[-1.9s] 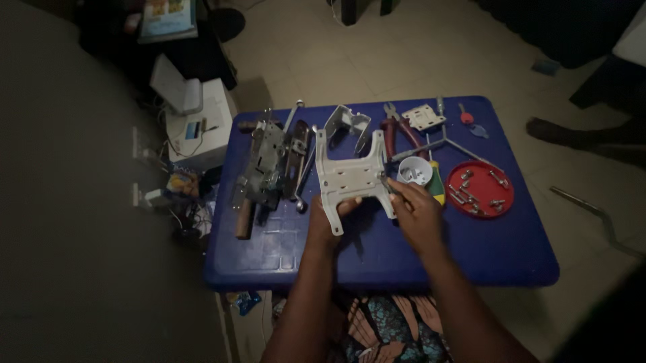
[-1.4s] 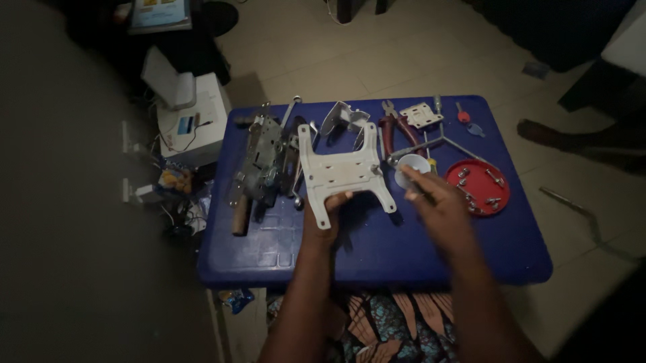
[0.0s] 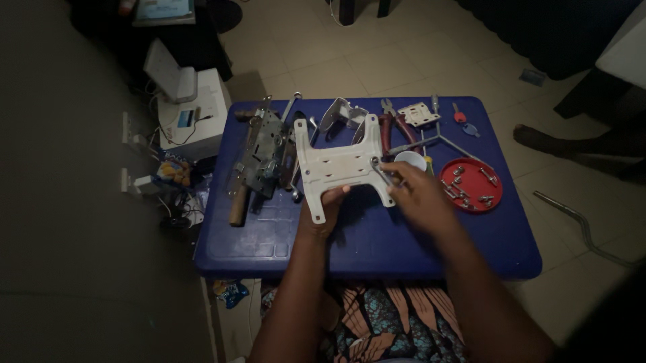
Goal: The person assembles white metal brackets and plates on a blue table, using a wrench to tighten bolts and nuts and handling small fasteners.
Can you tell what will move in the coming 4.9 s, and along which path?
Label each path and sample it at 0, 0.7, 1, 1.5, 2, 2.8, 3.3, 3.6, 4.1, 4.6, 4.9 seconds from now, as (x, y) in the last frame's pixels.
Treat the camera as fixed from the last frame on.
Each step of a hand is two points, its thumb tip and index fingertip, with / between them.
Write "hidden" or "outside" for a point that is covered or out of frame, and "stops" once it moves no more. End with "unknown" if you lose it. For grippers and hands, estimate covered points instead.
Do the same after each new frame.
small silver wrench: (386, 176) (401, 171) (401, 172) (385, 177) (392, 175) (397, 175) (392, 175) (388, 176) (398, 187) (402, 189) (391, 185)
left hand: (344, 189)/(340, 173) (345, 193)/(341, 166) (347, 193)/(343, 168) (349, 190)/(340, 167) (343, 192)/(337, 169) (344, 188)/(339, 172) (348, 193)/(342, 172) (347, 191)/(341, 173) (349, 198)/(344, 174) (349, 195)/(345, 173) (356, 196)/(350, 171)
right hand: (388, 189)/(383, 167) (414, 181)/(393, 164) (409, 182)/(392, 164) (385, 195)/(384, 167) (398, 187)/(388, 166) (403, 186)/(397, 164) (393, 188)/(388, 166) (389, 191)/(388, 172) (398, 195)/(393, 175) (401, 198)/(397, 178) (387, 195)/(387, 172)

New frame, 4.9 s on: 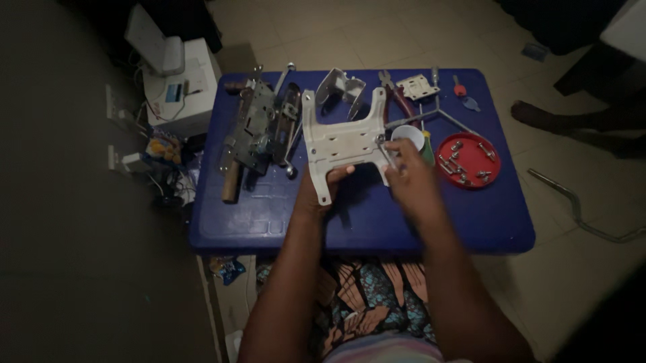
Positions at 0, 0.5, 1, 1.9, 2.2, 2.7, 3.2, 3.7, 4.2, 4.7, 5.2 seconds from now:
white H-shaped metal bracket: (345, 143) (346, 147) (351, 147) (330, 137) (331, 137) (332, 136) (327, 137) (332, 136) (338, 134) (330, 135) (337, 133)
small silver wrench: (389, 157) (424, 136) (411, 149) (389, 152) (382, 160) (377, 165) (383, 159) (382, 164) (366, 164) (378, 163) (373, 163)
left hand: (352, 170)/(346, 144) (339, 172)/(336, 144) (332, 170)/(327, 180) (342, 164)/(338, 146) (342, 163)/(339, 145) (343, 161)/(339, 146) (340, 160)/(334, 144) (344, 161)/(340, 144) (325, 158)/(331, 140) (341, 160)/(334, 141) (345, 158)/(340, 142)
right hand: (385, 168)/(385, 145) (402, 152)/(408, 138) (402, 152)/(390, 151) (392, 158)/(388, 150) (381, 166)/(379, 153) (373, 169)/(372, 159) (382, 165)/(378, 151) (376, 169)/(374, 148) (366, 178)/(370, 148) (381, 175)/(370, 145) (370, 184)/(371, 151)

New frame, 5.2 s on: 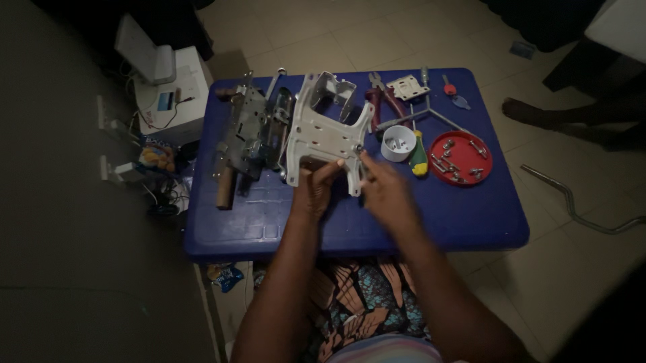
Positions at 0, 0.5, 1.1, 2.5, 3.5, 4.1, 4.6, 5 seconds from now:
white H-shaped metal bracket: (328, 137) (319, 137) (318, 139) (315, 140) (316, 145) (323, 142) stops
left hand: (337, 162)/(331, 147) (333, 161)/(326, 145) (329, 161)/(323, 146) (327, 161)/(323, 154) (329, 167)/(318, 153) (337, 164)/(327, 147) stops
right hand: (363, 187)/(363, 154) (377, 180)/(369, 148) (359, 184)/(355, 156) (363, 185)/(355, 155) (381, 182)/(368, 153) (379, 172)/(362, 147) (368, 186)/(362, 152) (381, 180)/(371, 155)

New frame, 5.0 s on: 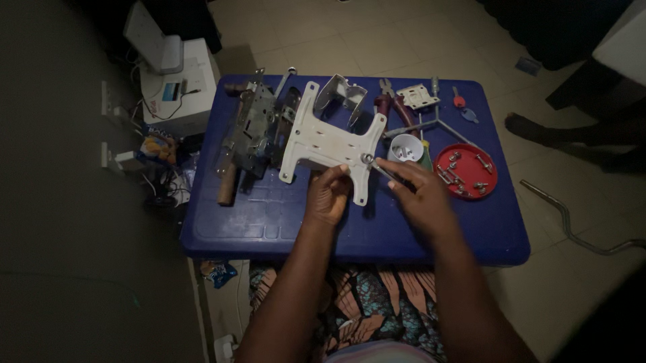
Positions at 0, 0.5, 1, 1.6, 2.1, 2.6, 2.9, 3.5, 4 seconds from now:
right hand: (389, 187)/(380, 161) (389, 184)/(375, 159) (371, 194)/(369, 167) (391, 188)/(380, 164) (387, 188)/(381, 165) (387, 189)/(379, 166) (398, 181)/(387, 159) (386, 175)/(375, 159) (376, 178)/(374, 156)

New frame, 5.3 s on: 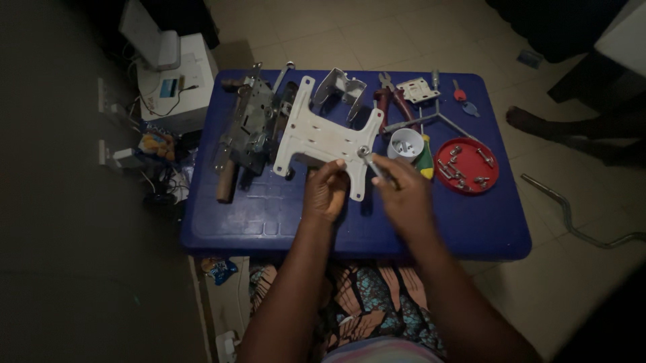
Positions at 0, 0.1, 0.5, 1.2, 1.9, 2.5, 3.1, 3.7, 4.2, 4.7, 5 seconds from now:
right hand: (374, 180)/(372, 158) (385, 177)/(382, 152) (385, 176)/(374, 154) (366, 184)/(369, 160) (393, 172)/(373, 153) (374, 185)/(369, 164) (389, 176)/(377, 153) (376, 180)/(369, 157) (389, 176)/(379, 149) (394, 167)/(372, 152) (402, 164)/(372, 152)

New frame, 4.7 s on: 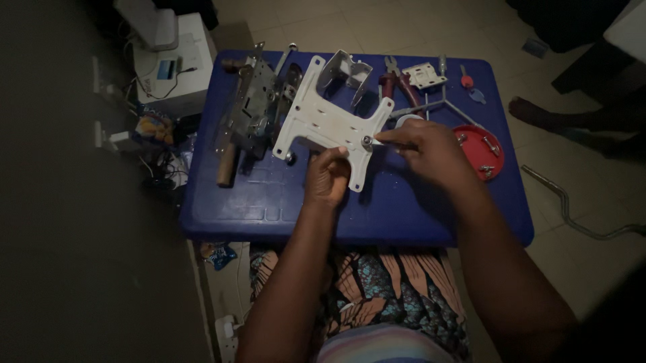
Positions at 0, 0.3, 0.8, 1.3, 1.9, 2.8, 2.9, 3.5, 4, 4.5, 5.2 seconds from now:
small silver wrench: (387, 144) (387, 142) (369, 154) (387, 144) (384, 141) (378, 149) (382, 149) (382, 146) (368, 152) (379, 147) (365, 154)
right hand: (400, 152)/(379, 136) (409, 149)/(378, 136) (365, 175)/(367, 143) (392, 157)/(381, 134) (391, 151)/(373, 136) (376, 161)/(377, 140) (378, 158)/(376, 135) (383, 161)/(370, 137) (363, 169)/(363, 137) (383, 159)/(372, 137) (359, 172)/(363, 144)

